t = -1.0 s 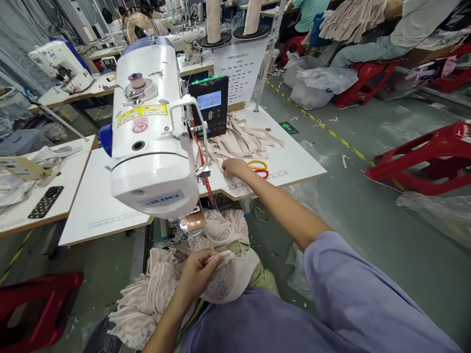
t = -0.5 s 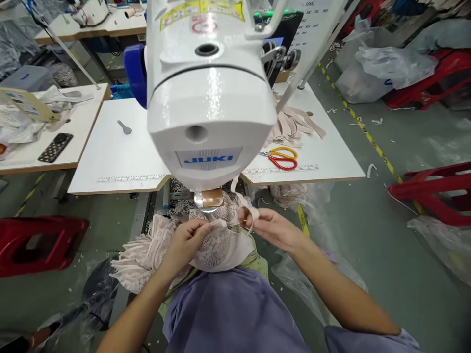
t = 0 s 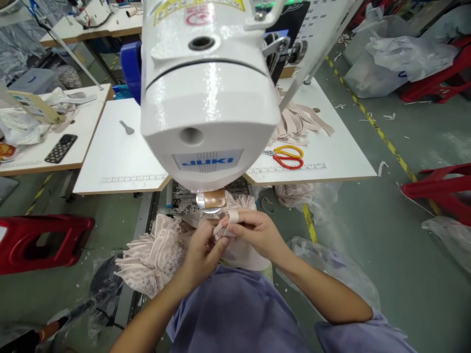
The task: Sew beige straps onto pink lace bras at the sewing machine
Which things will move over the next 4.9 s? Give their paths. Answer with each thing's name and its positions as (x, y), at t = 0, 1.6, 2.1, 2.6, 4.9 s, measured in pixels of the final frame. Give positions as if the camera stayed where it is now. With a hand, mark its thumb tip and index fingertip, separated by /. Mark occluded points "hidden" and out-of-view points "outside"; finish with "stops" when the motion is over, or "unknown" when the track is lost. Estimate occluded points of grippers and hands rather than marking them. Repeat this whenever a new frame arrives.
pink lace bra: (237, 250) (223, 231) (224, 230) (227, 230) (230, 216)
left hand: (226, 238)/(226, 235) (215, 202)/(222, 203) (216, 202)/(223, 201) (213, 204)/(220, 202) (224, 214)/(223, 193)

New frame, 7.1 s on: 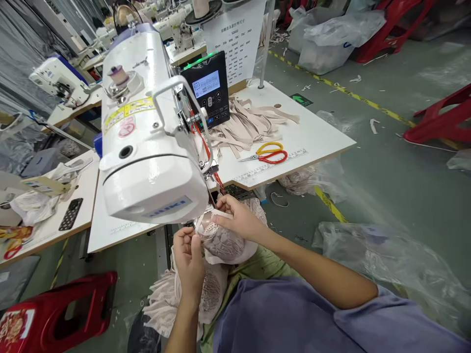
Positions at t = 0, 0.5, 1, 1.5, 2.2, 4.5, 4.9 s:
pink lace bra: (219, 247) (231, 270) (216, 283) (214, 274) (230, 259) (217, 257) (216, 255)
beige strap: (210, 214) (226, 249) (128, 273) (183, 269) (225, 249) (229, 246) (241, 248)
left hand: (195, 234)/(192, 230) (218, 241)/(234, 249) (78, 264)/(72, 273) (163, 256)/(168, 263) (224, 256)/(223, 263) unknown
right hand: (212, 218)/(217, 211) (235, 263)/(235, 264) (266, 258)/(268, 264) (253, 246)/(253, 244) (233, 245)/(236, 249) (235, 253)/(232, 253) (239, 255)/(234, 253)

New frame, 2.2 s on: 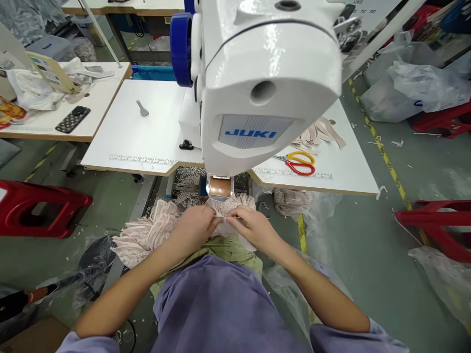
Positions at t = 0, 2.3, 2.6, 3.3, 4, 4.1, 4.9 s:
pink lace bra: (223, 226) (216, 217) (212, 216) (212, 216) (213, 211) (214, 212) (216, 213)
beige strap: (222, 216) (231, 213) (237, 221) (233, 226) (235, 220) (234, 221) (241, 229)
right hand: (230, 216)/(230, 221) (235, 222)/(231, 221) (232, 226)/(229, 222) (228, 228)/(226, 225) (237, 222)/(241, 222) (237, 223)/(240, 223) (232, 220)/(229, 222)

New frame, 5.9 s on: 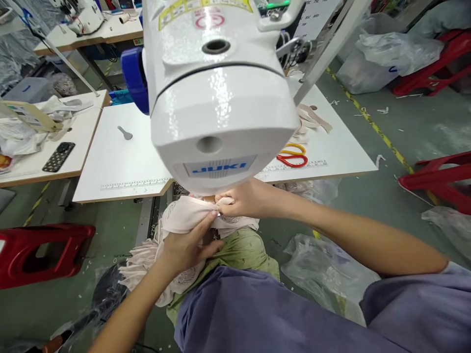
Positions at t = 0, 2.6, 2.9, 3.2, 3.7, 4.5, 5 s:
pink lace bra: (195, 216) (206, 216) (209, 212) (209, 210) (210, 210) (258, 257) (231, 237)
beige strap: (224, 201) hidden hidden hidden hidden hidden (227, 229)
left hand: (213, 241)/(212, 213) (216, 219)/(213, 197) (219, 217)/(217, 194) (218, 218)/(217, 193) (216, 221)/(209, 195) (240, 254)/(247, 238) (226, 233)/(225, 246)

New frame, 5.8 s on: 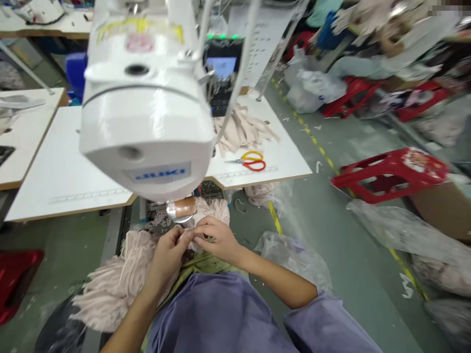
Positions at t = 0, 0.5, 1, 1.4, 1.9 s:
beige strap: (191, 232) (189, 233) (187, 233) (182, 235) (181, 231)
red and yellow scissors: (249, 161) (251, 170) (225, 250) (228, 248) (216, 253)
left hand: (196, 229)/(190, 241) (186, 226)/(186, 236) (187, 229)/(190, 240) (182, 238)/(184, 246) (181, 231)/(183, 243)
right hand: (198, 231)/(196, 231) (255, 166)/(252, 160) (228, 260)/(221, 245) (230, 253)/(221, 243) (217, 263)/(209, 245)

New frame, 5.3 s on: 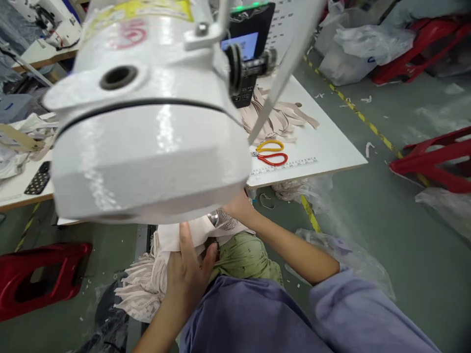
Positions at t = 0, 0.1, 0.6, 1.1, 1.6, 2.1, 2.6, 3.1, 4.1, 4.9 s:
pink lace bra: (199, 232) (201, 227) (199, 229) (199, 228) (208, 243) (248, 252) (234, 266) (226, 269) (245, 226) (211, 228)
beige strap: hidden hidden (222, 222) (219, 205) (224, 195) (242, 233) (241, 270) (237, 276) hidden hidden
left hand: (213, 244)/(187, 217) (215, 245)/(188, 218) (215, 244)/(192, 216) (218, 245)/(196, 217) (235, 262)/(222, 238) (236, 286)/(239, 264) (229, 272)/(233, 280) (224, 275)/(233, 288) (231, 244)/(228, 228) (147, 333)/outside

